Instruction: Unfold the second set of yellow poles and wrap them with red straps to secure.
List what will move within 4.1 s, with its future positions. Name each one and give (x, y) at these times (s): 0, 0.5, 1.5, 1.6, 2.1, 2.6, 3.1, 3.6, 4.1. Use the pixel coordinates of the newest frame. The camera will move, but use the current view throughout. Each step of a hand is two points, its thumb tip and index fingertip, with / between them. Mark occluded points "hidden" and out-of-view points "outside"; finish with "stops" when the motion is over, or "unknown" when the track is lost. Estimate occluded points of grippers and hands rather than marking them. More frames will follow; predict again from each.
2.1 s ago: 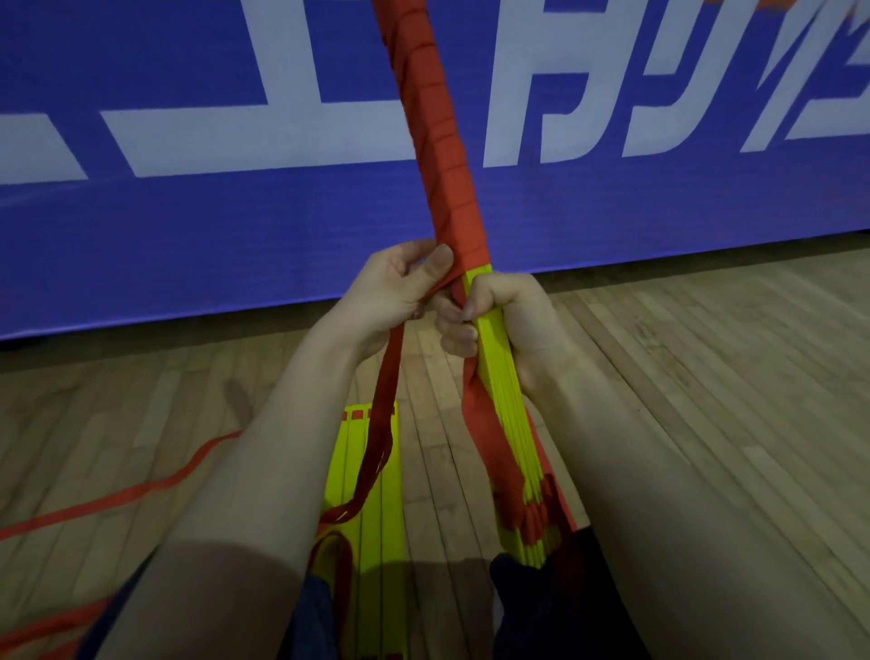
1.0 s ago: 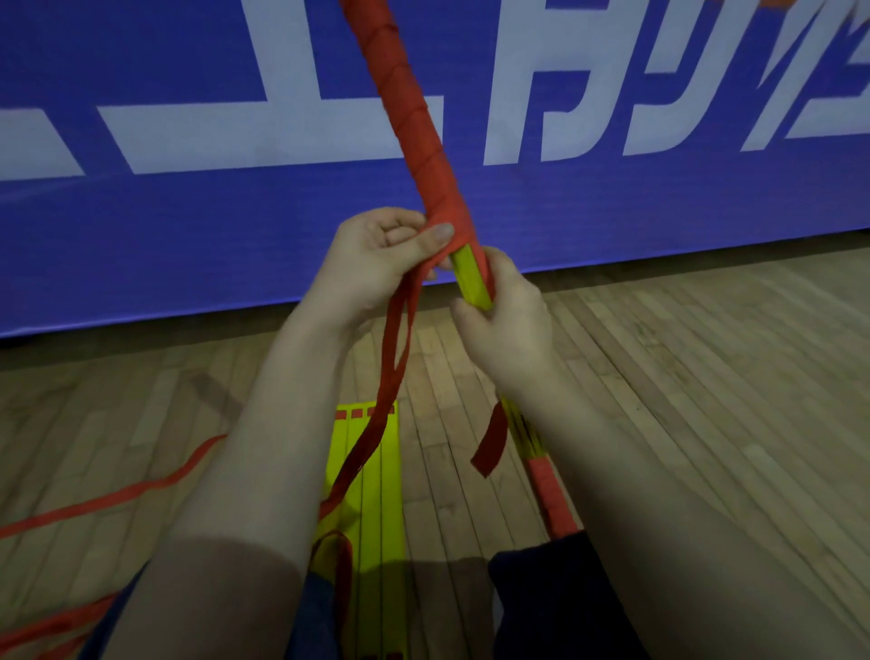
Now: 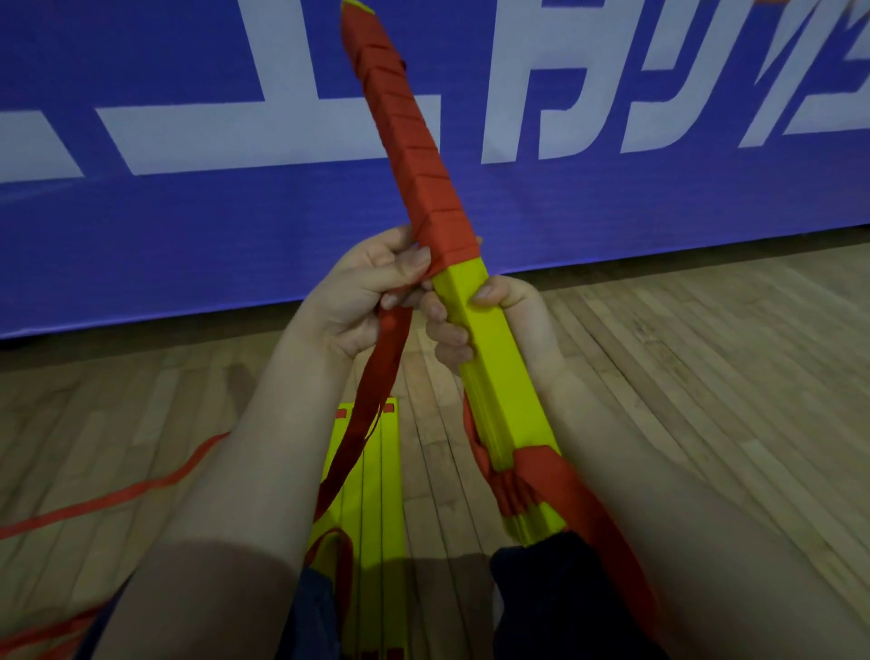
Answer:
bundle of yellow slats wrapped in red: (451, 252) (382, 219) (436, 198) (440, 197) (443, 202) (405, 206) (407, 202) (449, 189) (448, 188)
long red strap: (379, 370) (349, 367) (352, 352) (353, 351) (382, 344) (366, 360) (392, 353) (381, 334) (343, 352)
left hand: (437, 252)/(455, 243) (397, 247)/(404, 232) (419, 247)/(414, 229) (418, 245)/(413, 247) (425, 210)/(465, 220) (414, 212)/(419, 229) (455, 217)/(403, 227) (444, 263)/(436, 220) (444, 234)/(429, 220)
right hand: (466, 299)/(415, 289) (402, 342)/(440, 277) (442, 301)/(453, 279) (444, 296)/(450, 280) (473, 297)/(433, 306) (451, 279)/(402, 308) (447, 326)/(477, 249) (473, 322)/(486, 290) (466, 349)/(445, 287)

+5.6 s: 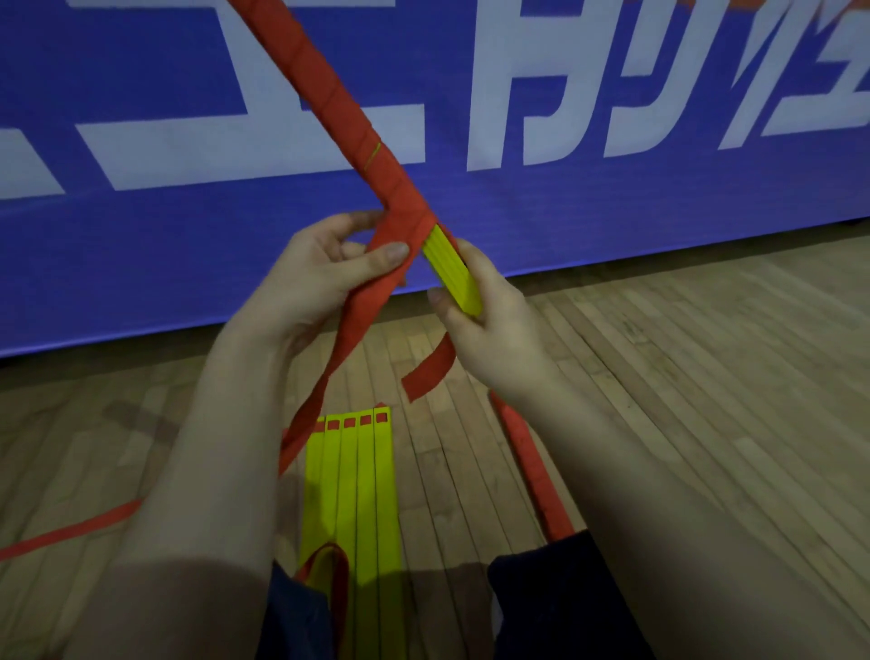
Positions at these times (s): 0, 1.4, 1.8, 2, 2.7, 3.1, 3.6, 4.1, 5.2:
bundle of yellow slats wrapped in red: (387, 180) (363, 203) (359, 197) (375, 190) (433, 193) (441, 188) (444, 188) (520, 178) (410, 193)
long red strap: (348, 333) (307, 391) (332, 390) (336, 393) (330, 380) (351, 363) (312, 354) (380, 333) (388, 381)
left hand: (405, 246)/(398, 216) (388, 240)/(398, 266) (422, 259)/(410, 272) (444, 266)/(427, 265) (433, 233)/(415, 210) (415, 239)/(406, 266) (407, 267)/(389, 275) (400, 353)/(382, 385) (438, 282)/(441, 301)
right hand: (431, 289)/(443, 237) (400, 274)/(371, 324) (408, 307)/(411, 315) (406, 317)/(428, 292) (444, 242)/(431, 289) (450, 240)/(455, 293) (454, 246)/(469, 298) (517, 216)/(521, 278) (444, 249)/(455, 306)

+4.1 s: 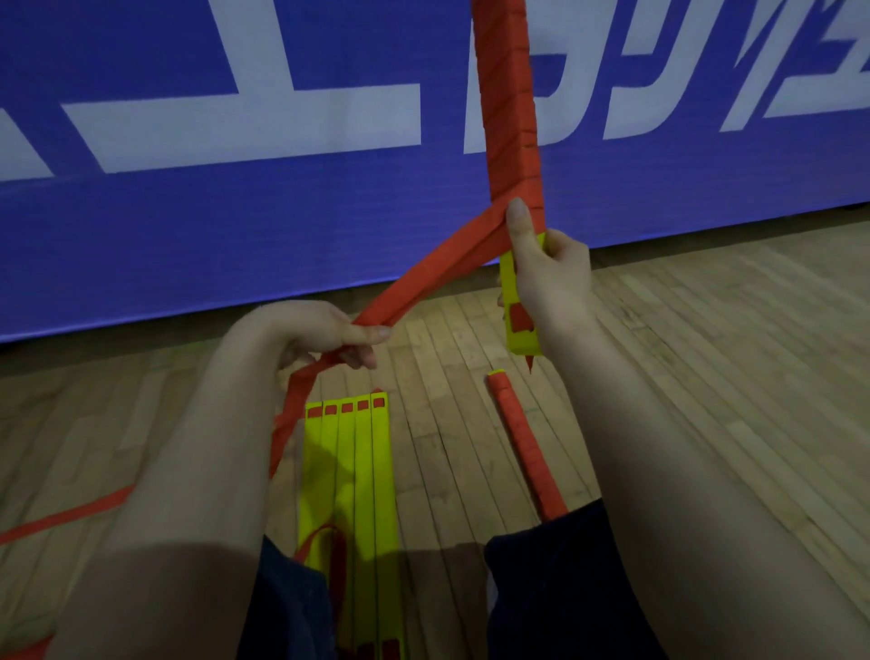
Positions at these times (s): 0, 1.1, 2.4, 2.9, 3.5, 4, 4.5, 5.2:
bundle of yellow slats wrapped in red: (514, 156) (402, 171) (372, 181) (357, 184) (364, 198) (449, 180) (491, 174) (449, 189)
long red strap: (374, 316) (380, 363) (329, 379) (319, 383) (326, 393) (329, 382) (328, 370) (330, 381)
left hand: (395, 336)/(376, 369) (430, 263)/(433, 283) (412, 250)/(403, 259) (415, 239)/(410, 255) (430, 291)/(427, 294) (424, 179)/(429, 221) (455, 271)/(434, 289) (442, 279)/(429, 183)
right hand: (511, 196)/(515, 260) (436, 229)/(447, 287) (417, 270)/(391, 359) (406, 314)/(384, 363) (423, 232)/(393, 278) (400, 237)/(413, 259) (466, 206)/(426, 221) (410, 279)/(392, 267)

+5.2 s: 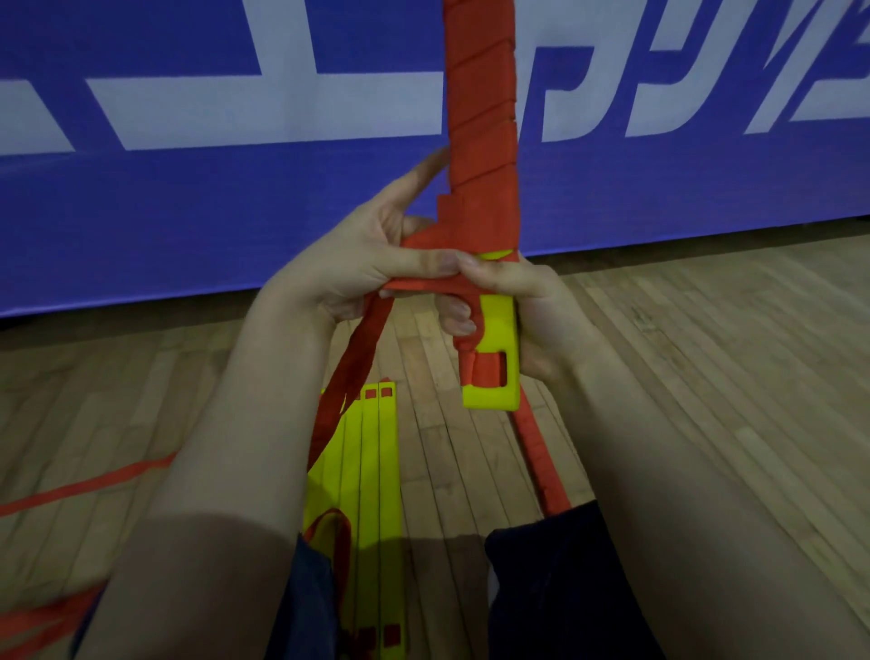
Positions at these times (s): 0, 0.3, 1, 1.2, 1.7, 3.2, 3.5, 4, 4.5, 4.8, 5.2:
bundle of yellow slats wrapped in red: (484, 177) (505, 175) (456, 173) (464, 163) (471, 159) (472, 161) (463, 167) (439, 169) (372, 161) (404, 164) (446, 130)
long red strap: (353, 365) (362, 364) (350, 369) (363, 365) (347, 362) (373, 352) (361, 354) (366, 359) (376, 339) (363, 342) (344, 317)
left hand: (473, 268)/(460, 170) (485, 249)/(483, 243) (461, 246)/(449, 237) (472, 247)/(460, 234) (466, 224)/(442, 252) (466, 248)/(469, 208) (460, 251)/(474, 225) (449, 251)/(455, 239) (426, 227)/(407, 226) (437, 221)/(404, 196) (424, 240)/(420, 233)
right hand: (441, 266)/(422, 254) (461, 285)/(430, 252) (448, 293)/(437, 221) (471, 278)/(448, 215) (464, 195)/(448, 226) unknown

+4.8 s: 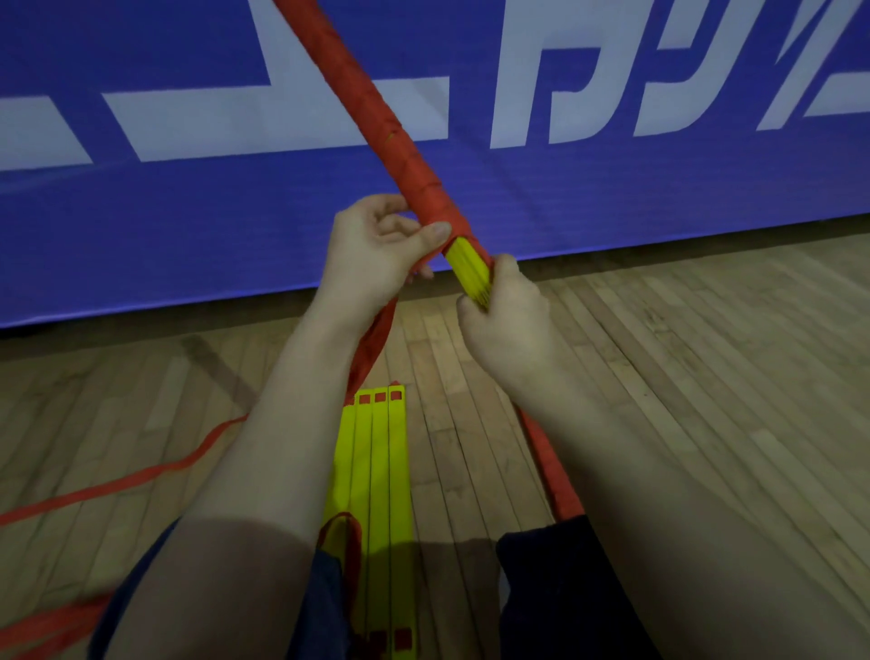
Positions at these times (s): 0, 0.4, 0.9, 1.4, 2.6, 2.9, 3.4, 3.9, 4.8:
bundle of yellow slats wrapped in red: (411, 170) (452, 136) (443, 150) (376, 145) (423, 150) (406, 151) (418, 168) (421, 187) (474, 311)
long red strap: (371, 347) (353, 323) (405, 351) (358, 338) (393, 353) (385, 348) (359, 360) (396, 381) (409, 414)
left hand: (444, 226)/(411, 202) (430, 245)/(427, 239) (449, 209)/(489, 204) (429, 225)/(424, 210) (447, 212)/(459, 230) (440, 197)/(450, 229) (448, 213)/(426, 243) (438, 205)/(458, 261) (464, 293)/(457, 320)
right hand: (465, 294)/(481, 272) (463, 278)/(486, 252) (450, 279)/(464, 300) (460, 264)/(460, 239) (498, 231)/(459, 249) (445, 249)/(413, 280) (439, 259)/(439, 271) (470, 221)/(429, 250) (471, 289)/(478, 312)

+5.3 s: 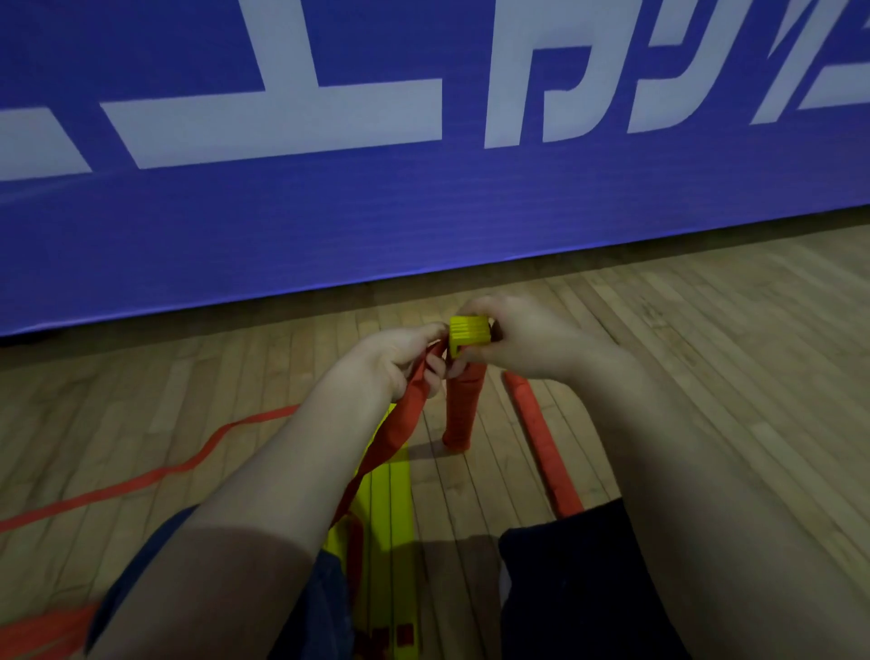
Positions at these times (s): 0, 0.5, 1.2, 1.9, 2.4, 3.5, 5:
bundle of yellow slats wrapped in red: (464, 384) (461, 378) (482, 379) (472, 387) (470, 397) (464, 401) (456, 384)
long red strap: (401, 419) (373, 406) (353, 383) (368, 387) (372, 413) (359, 406) (371, 413)
left hand: (453, 331)/(451, 347) (436, 339)/(438, 328) (434, 305)/(426, 339) (439, 307)/(441, 331) (499, 345)/(468, 333) (463, 326)/(451, 333) (454, 324)/(451, 320)
right hand: (455, 362)/(454, 332) (452, 335)/(464, 324) (472, 277)/(474, 302) (457, 299)/(473, 291) (464, 282)/(472, 278) (469, 290)/(466, 301) (476, 339)/(461, 306)

